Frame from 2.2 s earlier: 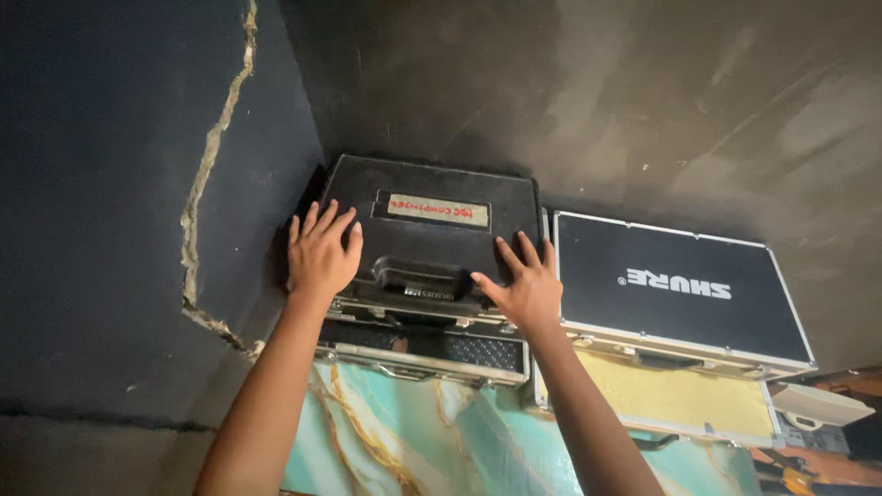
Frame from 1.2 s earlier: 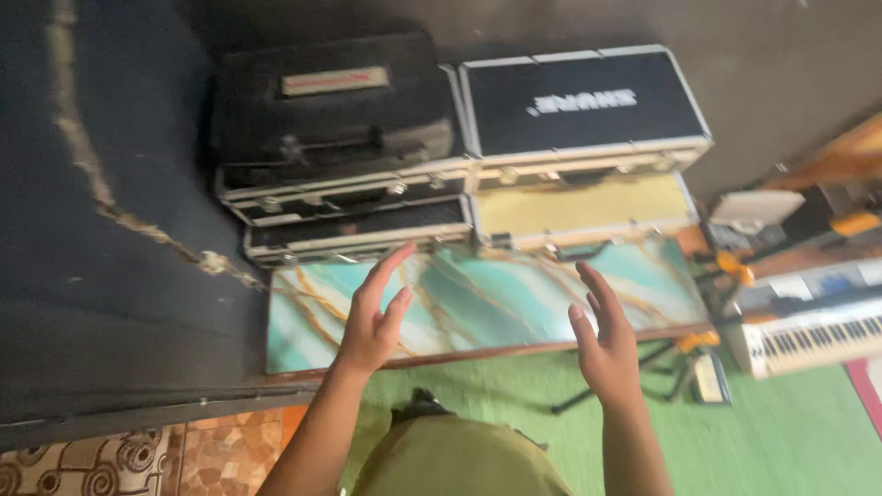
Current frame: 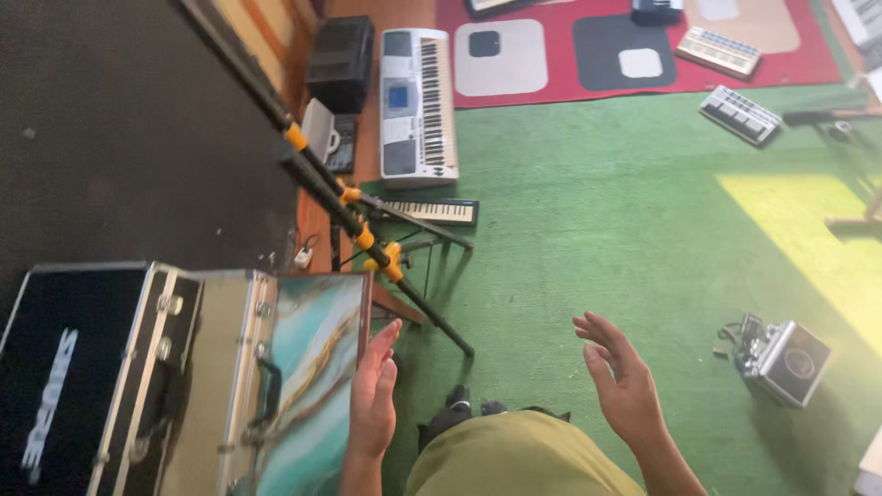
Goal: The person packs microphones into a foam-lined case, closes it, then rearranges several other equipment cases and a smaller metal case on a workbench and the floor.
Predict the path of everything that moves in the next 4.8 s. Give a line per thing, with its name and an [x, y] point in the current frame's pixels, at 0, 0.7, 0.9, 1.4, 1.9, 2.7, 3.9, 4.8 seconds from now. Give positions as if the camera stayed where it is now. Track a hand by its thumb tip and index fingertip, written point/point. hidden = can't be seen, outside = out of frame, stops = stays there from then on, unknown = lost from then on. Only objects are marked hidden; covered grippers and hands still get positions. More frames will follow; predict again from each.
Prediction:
left hand: [390, 363]/[392, 327] [584, 285]/[600, 274] [689, 312]/[702, 298] [868, 327]/[872, 309] outside outside outside [877, 299]/[863, 299]
right hand: [590, 352]/[590, 315] [753, 456]/[781, 438] outside outside outside outside outside [841, 418]/[820, 417]

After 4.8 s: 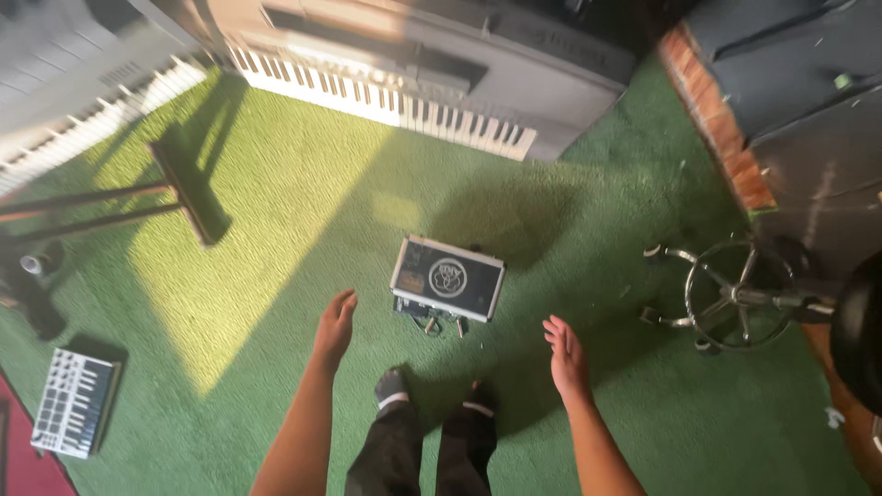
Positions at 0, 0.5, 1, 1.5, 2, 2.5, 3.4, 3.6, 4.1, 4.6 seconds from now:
small black AKG case with aluminium edges: [448, 278] [448, 278] [453, 283] [461, 358] outside outside hidden hidden hidden hidden
left hand: [356, 301]/[354, 292] [399, 295]/[379, 283] [403, 295]/[395, 285] [392, 370]/[383, 355] outside outside unknown
right hand: [565, 327]/[556, 316] [492, 296]/[508, 288] [488, 302]/[501, 289] [518, 375]/[532, 355] unknown

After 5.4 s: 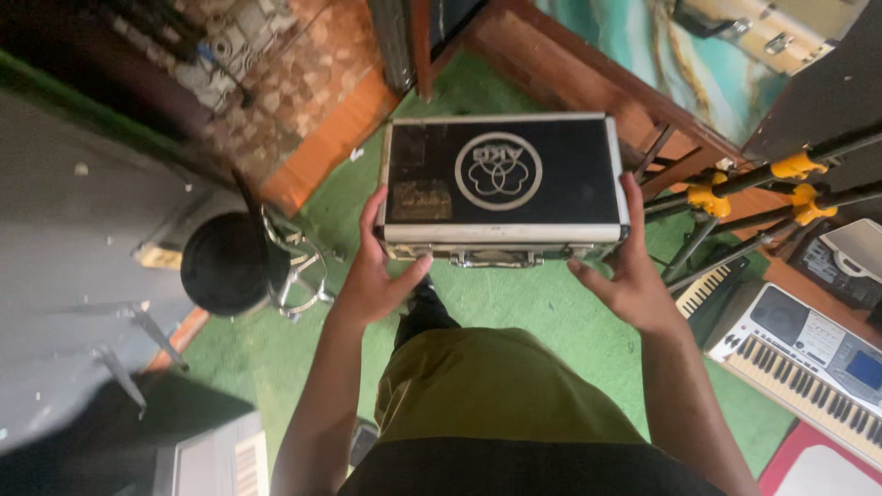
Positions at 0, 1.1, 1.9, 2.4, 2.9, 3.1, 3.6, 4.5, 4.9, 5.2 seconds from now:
small black AKG case with aluminium edges: [502, 185] outside outside outside outside outside outside outside outside outside
left hand: [429, 259]/[383, 187] [458, 4]/outside outside outside outside outside outside outside outside outside
right hand: [572, 266]/[633, 177] [602, 72]/[650, 40] outside outside outside outside outside outside/[708, 14] outside/[741, 3] outside/[754, 7]

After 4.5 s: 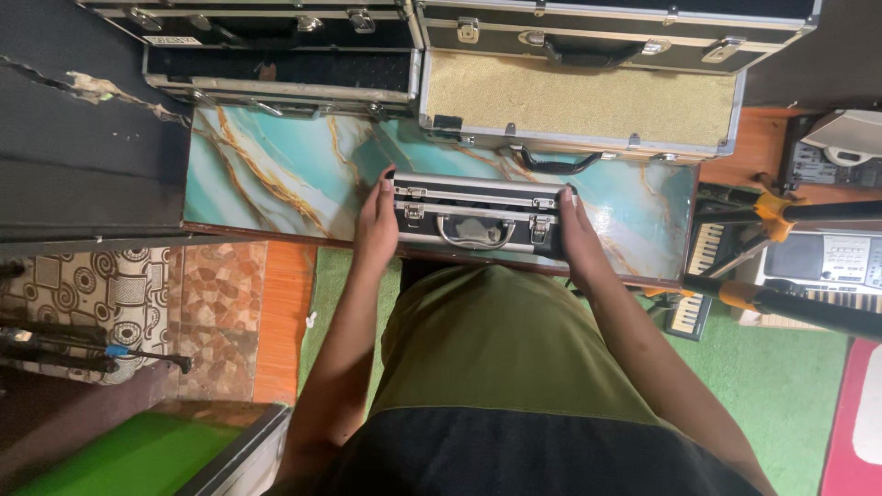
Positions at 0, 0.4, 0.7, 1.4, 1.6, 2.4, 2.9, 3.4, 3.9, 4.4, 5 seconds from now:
small black AKG case with aluminium edges: [477, 215] [504, 213] [519, 212] [524, 207] [523, 203] [528, 207] [527, 200] [528, 189] stops
left hand: [384, 182]/[391, 166] [409, 201]/[417, 176] [431, 221]/[429, 189] [459, 228]/[435, 186] [456, 220]/[436, 182] [396, 159]/[423, 143] [446, 158]/[443, 147] [447, 151]/[442, 156] [450, 165]/[429, 144] [451, 182]/[439, 128] [429, 227]/[455, 159]
right hand: [569, 194]/[565, 193] [599, 215]/[596, 189] [609, 231]/[614, 197] [595, 246]/[614, 204] [593, 243]/[612, 203] [665, 204]/[636, 184] [618, 184]/[625, 168] [610, 185]/[621, 163] [600, 197]/[634, 171] [638, 210]/[676, 167] [608, 330]/[665, 296]

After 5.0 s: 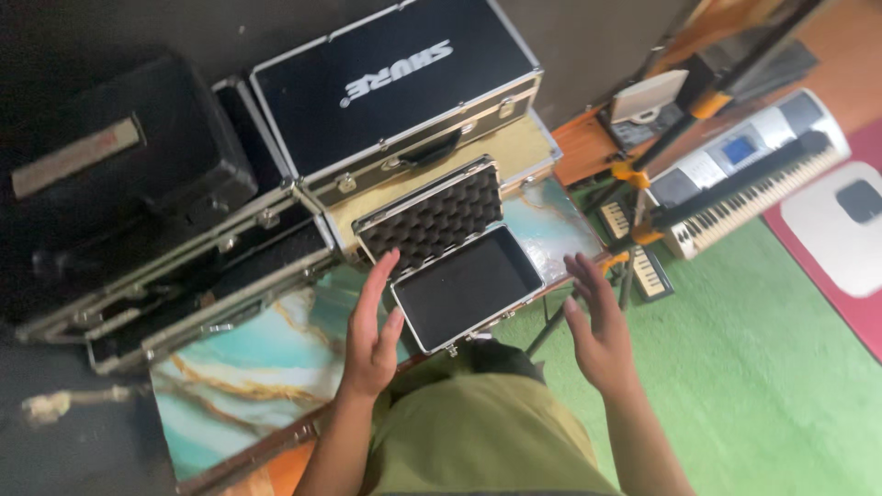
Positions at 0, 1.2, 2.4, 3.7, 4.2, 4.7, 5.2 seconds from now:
left hand: [397, 311]/[387, 258] outside outside outside outside outside outside
right hand: [568, 302]/[581, 255] outside outside outside outside outside outside

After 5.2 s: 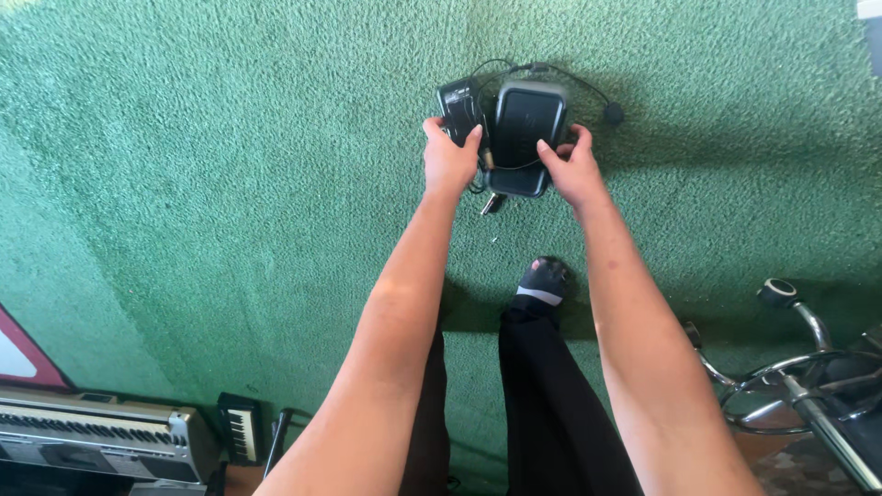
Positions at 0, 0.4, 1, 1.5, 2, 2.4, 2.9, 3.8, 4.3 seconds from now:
small black bodypack transmitter with microphone cable: [462, 112] [467, 139] outside hidden hidden hidden hidden hidden hidden
black rounded wireless microphone receiver: [525, 138] [529, 166] outside hidden hidden hidden hidden hidden outside
left hand: [477, 132]/[437, 120] [476, 159]/[459, 144] outside unknown
right hand: [541, 146]/[566, 130] [546, 171]/[544, 155] outside/[685, 484] unknown

